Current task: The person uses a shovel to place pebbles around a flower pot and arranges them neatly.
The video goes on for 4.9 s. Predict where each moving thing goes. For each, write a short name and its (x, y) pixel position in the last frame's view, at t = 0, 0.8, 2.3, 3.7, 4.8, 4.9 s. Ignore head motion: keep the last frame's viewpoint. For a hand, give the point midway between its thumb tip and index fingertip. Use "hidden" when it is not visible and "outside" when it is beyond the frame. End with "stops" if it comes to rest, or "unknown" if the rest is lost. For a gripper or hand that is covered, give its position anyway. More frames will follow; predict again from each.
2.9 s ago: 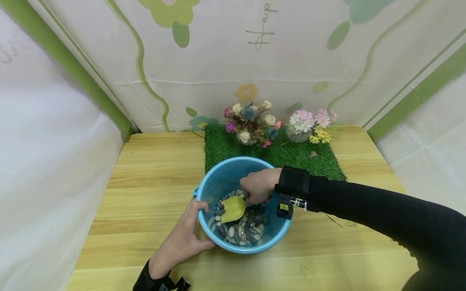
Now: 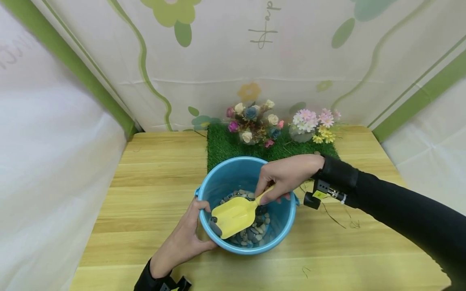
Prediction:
right hand: (263, 205) (265, 201) (244, 205) (248, 208) stops

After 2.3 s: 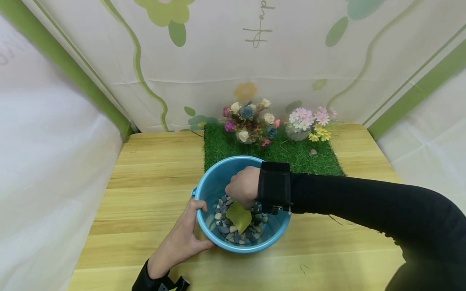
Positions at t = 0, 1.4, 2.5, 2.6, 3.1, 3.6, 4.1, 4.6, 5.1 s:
white oval pebble: hidden hidden (231, 224) (231, 224) (230, 224) (229, 229) (229, 229) (228, 228) (223, 231)
right hand: (241, 204) (245, 206) (243, 208) (244, 208) (244, 207) (251, 208) (253, 205) stops

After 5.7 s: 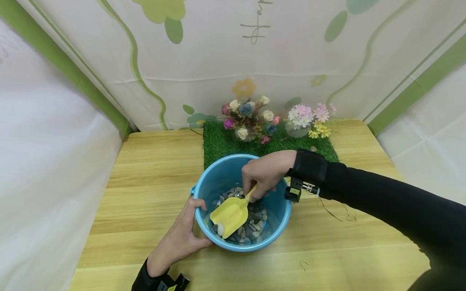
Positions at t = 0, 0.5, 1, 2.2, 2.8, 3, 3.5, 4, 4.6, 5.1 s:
yellow plastic shovel: (232, 215) (232, 214) (233, 212) (267, 176) (313, 148) (319, 147) (322, 152) stops
white oval pebble: (221, 230) (218, 228) (217, 225) (248, 186) (296, 147) (304, 146) (308, 148) (308, 150) stops
right hand: (256, 202) (256, 202) (257, 199) (297, 172) (347, 157) (350, 157) (347, 160) (345, 162) stops

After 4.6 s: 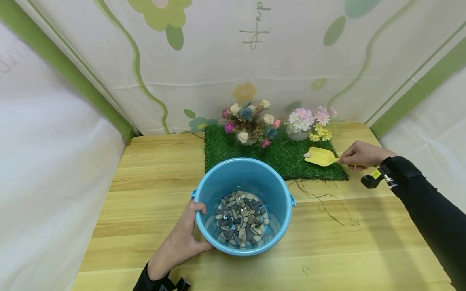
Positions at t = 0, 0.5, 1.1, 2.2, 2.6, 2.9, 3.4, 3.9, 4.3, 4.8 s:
yellow plastic shovel: (322, 157) (322, 156) (325, 153) (268, 156) (245, 177) (240, 187) (243, 193) hidden hidden hidden
right hand: (343, 164) (344, 164) (352, 164) (298, 156) (272, 173) (260, 176) (245, 183) (242, 187) stops

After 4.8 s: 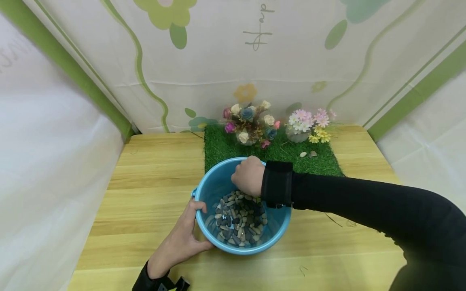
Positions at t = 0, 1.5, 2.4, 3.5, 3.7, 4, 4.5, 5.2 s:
yellow plastic shovel: hidden (246, 202) (243, 208) (244, 213) (243, 219) (244, 220) (240, 221) (239, 220)
beige pebble: hidden hidden hidden (236, 218) (237, 226) (238, 227) (234, 230) (234, 230)
right hand: (242, 183) (250, 192) (254, 198) (258, 203) (260, 204) (260, 205) stops

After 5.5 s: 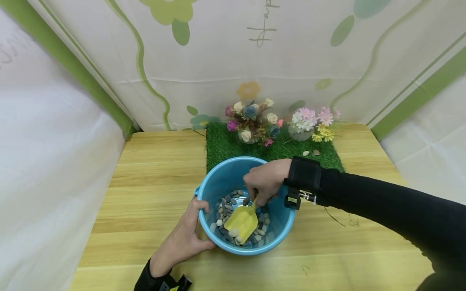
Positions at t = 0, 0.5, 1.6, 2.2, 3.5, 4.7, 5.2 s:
yellow plastic shovel: (242, 221) (241, 222) (240, 223) (238, 223) (239, 217) (243, 204) (244, 206)
small white pebble: (239, 238) (239, 240) (238, 241) (235, 242) (229, 239) hidden hidden
right hand: (261, 207) (258, 206) (257, 206) (255, 204) (262, 197) (249, 191) (250, 197)

